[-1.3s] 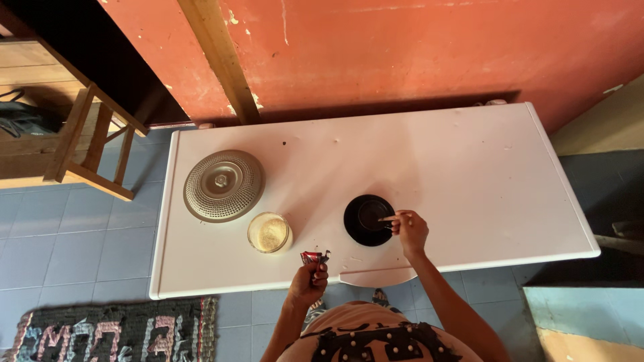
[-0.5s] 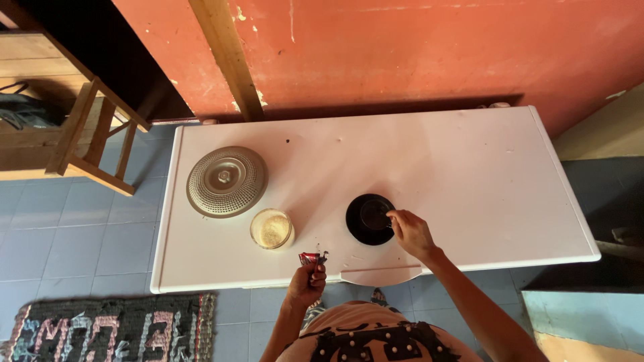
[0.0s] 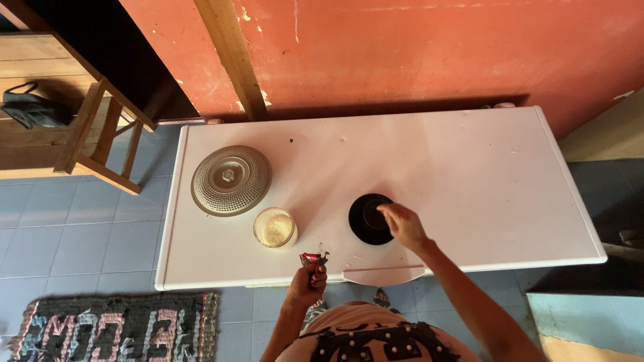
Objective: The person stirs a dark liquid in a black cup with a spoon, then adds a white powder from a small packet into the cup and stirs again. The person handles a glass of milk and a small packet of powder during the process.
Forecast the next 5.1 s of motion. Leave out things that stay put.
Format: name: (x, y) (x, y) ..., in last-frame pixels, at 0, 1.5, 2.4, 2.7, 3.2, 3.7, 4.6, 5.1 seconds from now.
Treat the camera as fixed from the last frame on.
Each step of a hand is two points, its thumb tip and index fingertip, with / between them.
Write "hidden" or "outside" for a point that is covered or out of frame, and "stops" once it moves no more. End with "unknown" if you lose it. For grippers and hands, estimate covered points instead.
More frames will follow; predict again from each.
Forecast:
metal teaspoon: (378, 209) (391, 218) (390, 212) (396, 208) (397, 210) (398, 210) (400, 199) (394, 186)
red coffee packet: (311, 259) (303, 263) (313, 264) (318, 263) (325, 267) (329, 267) (335, 250) (346, 252)
left hand: (319, 266)/(318, 266) (311, 269)/(309, 269) (321, 268)/(320, 270) (326, 267)/(325, 268) (322, 263)/(326, 268) (331, 258)/(335, 262) (335, 237)/(343, 232) (332, 215)/(358, 219)
right hand: (386, 214)/(382, 207) (397, 217)/(395, 213) (399, 209)/(396, 205) (400, 206)/(398, 203) (409, 204)/(403, 201) (394, 229)/(395, 222) (399, 225)/(398, 217) (399, 219)/(394, 210)

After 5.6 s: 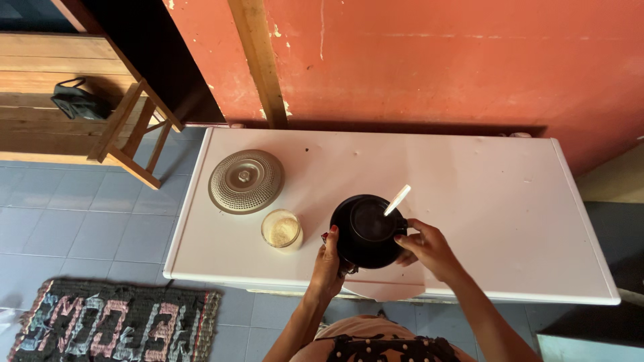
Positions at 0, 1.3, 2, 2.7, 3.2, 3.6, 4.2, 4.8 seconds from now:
metal teaspoon: (396, 201) (348, 238) (362, 231) (390, 243) (405, 230) (384, 242) (376, 248) (385, 236)
black cup on a black saucer: (369, 227) (339, 237) (344, 241) (374, 242) (377, 244) (378, 248) (364, 242) (363, 240)
red coffee packet: (328, 239) (296, 241) (298, 243) (327, 252) (328, 259) (330, 263) (317, 256) (313, 252)
left hand: (332, 227)/(348, 240) (304, 232)/(317, 245) (307, 235)/(322, 247) (336, 242)/(351, 254) (336, 248)/(352, 257) (337, 251)/(352, 260) (324, 245)/(338, 255) (321, 241)/(337, 250)
right hand: (400, 237)/(396, 228) (359, 235)/(354, 235) (367, 226)/(362, 223) (399, 238)/(394, 239) (414, 228)/(411, 228) (392, 240)/(388, 240) (387, 244)/(381, 244) (390, 231)/(384, 231)

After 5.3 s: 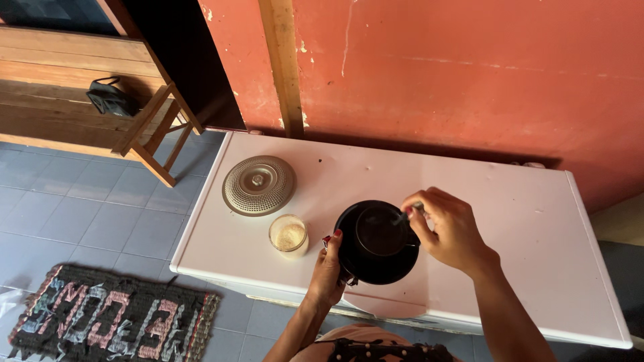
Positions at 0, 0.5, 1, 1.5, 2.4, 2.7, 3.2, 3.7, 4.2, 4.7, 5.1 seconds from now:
metal teaspoon: (402, 217) (412, 217) (419, 224) (439, 211) (442, 213) (433, 212) (439, 216) (418, 221) (417, 225) (421, 228) (417, 223)
black cup on a black saucer: (378, 238) (380, 240) (387, 237) (404, 222) (407, 224) (400, 224) (403, 227) (387, 234) (383, 239) (386, 242) (388, 246)
red coffee packet: (328, 241) (331, 243) (340, 241) (352, 237) (339, 240) (340, 243) (327, 200) (352, 208) (347, 214) (347, 219) (349, 222)
left hand: (338, 231)/(351, 243) (340, 234)/(355, 242) (349, 230)/(363, 240) (347, 227)/(359, 225) (345, 254)/(321, 230) (335, 246)/(324, 244) (324, 215)/(322, 217) (355, 219)/(350, 210) (349, 231)/(357, 225) (350, 237)/(354, 228) (352, 239)/(356, 229)
right hand: (407, 211)/(403, 210) (429, 216)/(424, 195) (417, 241)/(406, 231) (431, 226)/(422, 217) (436, 228)/(429, 218) (429, 228)/(422, 217) (432, 232)/(424, 221) (415, 237)/(405, 227) (412, 241)/(402, 231) (421, 239)/(407, 230) (423, 228)/(417, 212)

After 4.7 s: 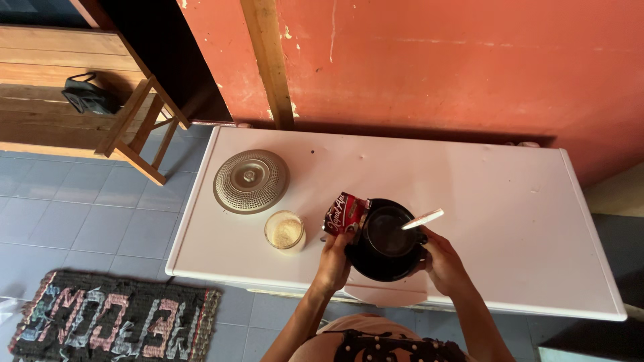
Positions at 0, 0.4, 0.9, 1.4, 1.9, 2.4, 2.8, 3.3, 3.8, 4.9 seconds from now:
metal teaspoon: (422, 220) (419, 219) (408, 239) (409, 224) (400, 239) (417, 246) (409, 229) (395, 243) (419, 245) (434, 232)
black cup on a black saucer: (386, 236) (389, 240) (390, 242) (388, 242) (392, 247) (393, 247) (390, 247) (390, 243) (391, 242) (399, 236)
red coffee packet: (345, 215) (347, 218) (346, 219) (347, 219) (352, 220) (351, 221) (349, 221) (349, 219) (351, 218) (362, 213)
left hand: (349, 233)/(353, 224) (351, 236)/(355, 225) (350, 238)/(355, 228) (349, 240)/(355, 227) (354, 240)/(361, 228) (353, 240)/(360, 227) (352, 241)/(359, 229) (352, 240)/(358, 227) (353, 238)/(360, 224) (364, 227)/(375, 222)
right hand: (422, 232)/(407, 222) (426, 224)/(419, 207) (422, 242)/(418, 240) (418, 228)/(413, 224) (412, 240)/(407, 238) (428, 244)/(423, 242) (417, 231)/(412, 228) (411, 243)/(404, 242) (424, 240)/(418, 238) (435, 240)/(423, 236)

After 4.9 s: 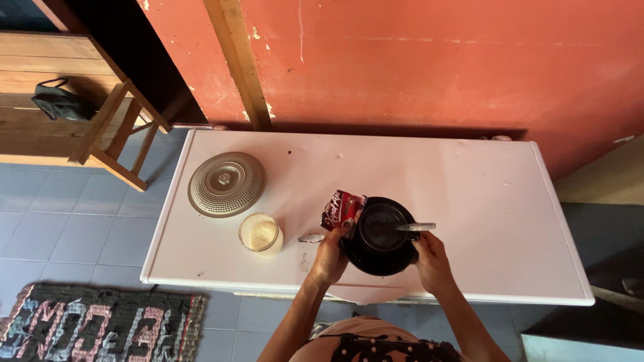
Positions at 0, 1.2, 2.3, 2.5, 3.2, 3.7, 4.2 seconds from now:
metal teaspoon: (414, 227) (400, 217) (344, 217) (344, 217) (357, 221) (357, 235) (382, 220)
black cup on a black saucer: (380, 232) (365, 228) (342, 232) (340, 234) (352, 238) (360, 236) (364, 233)
red coffee packet: (342, 211) (320, 219) hidden hidden hidden hidden hidden
left hand: (345, 225)/(356, 219) (311, 226)/(349, 219) (296, 222)/(335, 226) (293, 222)/(333, 226) (305, 227)/(342, 230) (314, 229)/(349, 230) (318, 227)/(352, 225)
right hand: (415, 235)/(403, 232) (401, 226)/(389, 225) (352, 222)/(344, 208) (355, 233)/(352, 222) (368, 228)/(363, 221) (370, 239)/(362, 230) (394, 222)/(390, 217)

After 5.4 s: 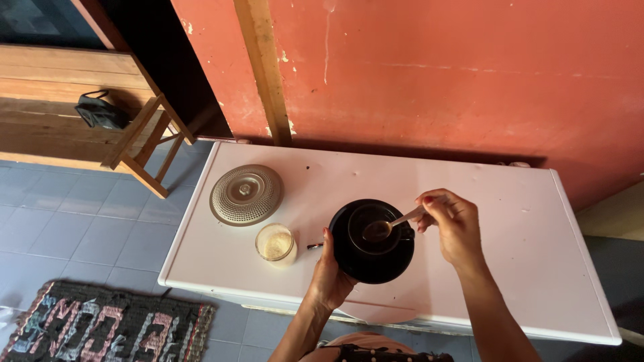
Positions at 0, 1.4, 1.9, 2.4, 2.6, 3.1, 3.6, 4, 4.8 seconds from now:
metal teaspoon: (396, 222) (395, 220) (409, 205) (396, 228) (386, 238) (396, 225) (394, 216) (386, 227) (377, 225)
right hand: (429, 200)/(419, 203) (427, 196)/(419, 199) (435, 190)/(427, 191) (410, 231)/(405, 231) (402, 235)/(397, 236) (406, 223)/(402, 224) (402, 210)/(399, 210) (392, 222)/(386, 221) (386, 225)/(381, 221)

